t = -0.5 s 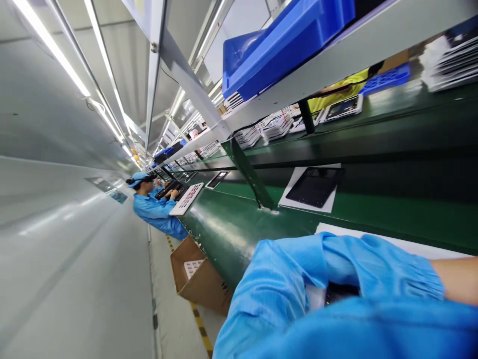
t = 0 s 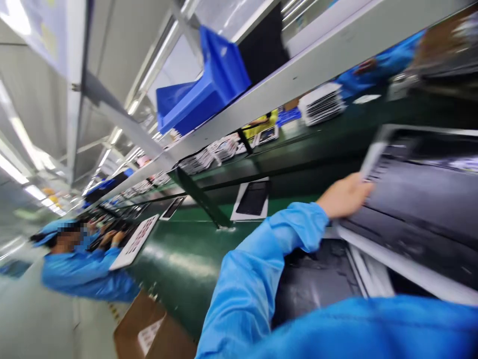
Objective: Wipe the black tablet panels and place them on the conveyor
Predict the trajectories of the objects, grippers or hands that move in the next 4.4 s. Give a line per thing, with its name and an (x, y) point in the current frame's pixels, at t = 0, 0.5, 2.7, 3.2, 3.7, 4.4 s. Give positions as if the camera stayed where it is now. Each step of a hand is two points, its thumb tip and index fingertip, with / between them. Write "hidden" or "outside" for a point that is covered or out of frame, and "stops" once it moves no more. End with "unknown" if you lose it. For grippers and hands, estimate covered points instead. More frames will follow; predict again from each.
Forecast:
black tablet panel on white sheet: (426, 207) (394, 174) (394, 201) stops
left hand: (370, 187)/(374, 186) (352, 166)/(346, 168) outside outside outside outside

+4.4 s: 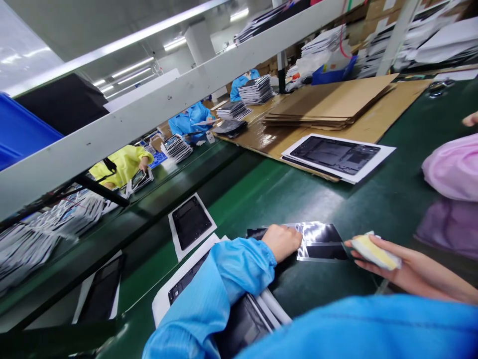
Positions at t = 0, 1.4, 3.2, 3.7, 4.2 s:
yellow and white wiping pad: (375, 252) (338, 238) hidden (252, 248) (213, 259)
clear film strip with black patches: (312, 235) (308, 231) (290, 224) stops
glossy black film patch: hidden hidden (195, 267) (198, 279) (198, 281)
left hand: (298, 243)/(293, 241) (285, 227)/(289, 218) (178, 269)/(179, 268) (180, 285)/(186, 276) (182, 284)/(189, 276)
right hand: (360, 243)/(352, 238) (326, 229)/(323, 229) unknown

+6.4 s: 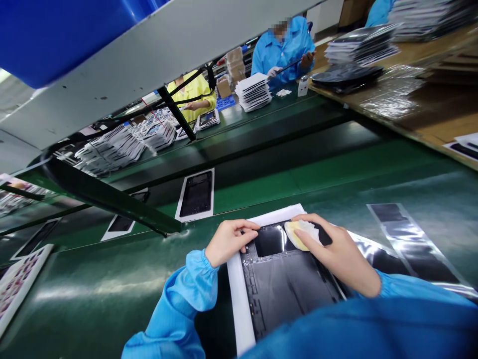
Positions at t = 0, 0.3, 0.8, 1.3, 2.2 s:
yellow and white wiping pad: (303, 234) (303, 235) (304, 235) (303, 235) (278, 235)
left hand: (256, 233)/(260, 230) (257, 235)/(259, 231) (256, 235)/(260, 232) (259, 238)/(261, 231) (262, 265)/(266, 253)
right hand: (296, 230)/(293, 223) (297, 230)/(293, 223) (295, 231)/(294, 224) (295, 231)/(294, 224) (267, 231)/(263, 226)

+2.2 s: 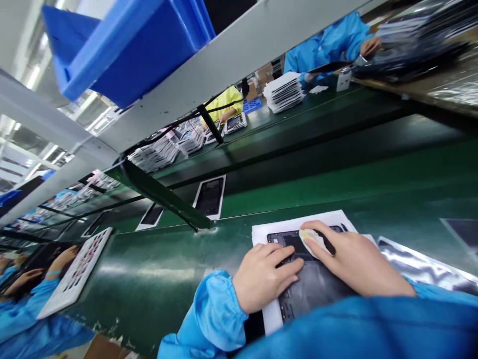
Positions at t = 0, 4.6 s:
left hand: (296, 270)/(299, 259) (451, 209)/(445, 196)

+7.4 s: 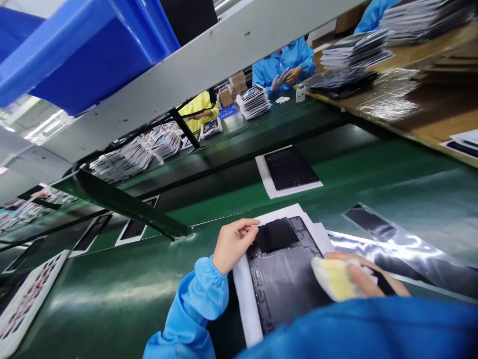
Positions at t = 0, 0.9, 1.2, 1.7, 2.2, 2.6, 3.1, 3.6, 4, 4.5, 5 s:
left hand: (255, 229)/(260, 224) (259, 229)/(266, 228) (260, 229)/(266, 228) (260, 229)/(266, 228) (260, 229)/(267, 229) (260, 229)/(266, 228) (262, 233)/(265, 229) (263, 234)/(266, 229) (260, 245)/(267, 240) (250, 256)/(267, 253) (249, 251)/(268, 245)

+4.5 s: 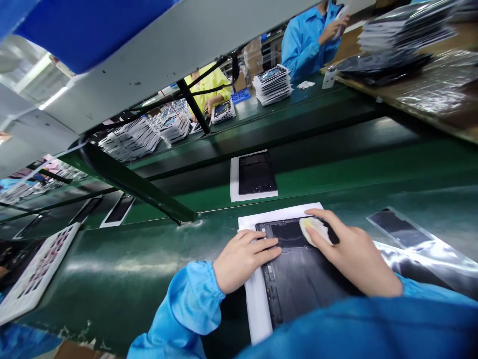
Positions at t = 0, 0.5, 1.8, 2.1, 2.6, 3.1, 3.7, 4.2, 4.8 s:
yellow and white wiping pad: (315, 231) (317, 229) (388, 298) outside outside (440, 307) (423, 293) (425, 293) (413, 281)
black tablet panel on white sheet: (306, 277) (306, 277) hidden hidden outside (408, 145) hidden hidden hidden
clear film strip with black patches: (422, 242) (422, 242) (422, 242) (422, 242) (422, 242) (422, 242) (422, 242) (424, 251) (405, 238)
glossy black film patch: (288, 234) (288, 234) (288, 234) (400, 182) hidden hidden hidden hidden hidden
left hand: (263, 251)/(281, 250) (262, 245)/(283, 242) (321, 191)/(328, 186) (333, 188)/(310, 160) (356, 163)/(346, 160) (334, 146)/(323, 144) (388, 255)/(401, 224) (402, 250)/(397, 221) (414, 211)/(396, 221)
right hand: (305, 226)/(301, 217) (314, 222)/(308, 218) (396, 267)/(352, 260) outside/(452, 234) outside (451, 300)/(423, 278) (424, 277)/(399, 268) (427, 273)/(399, 264) (403, 259)/(383, 255)

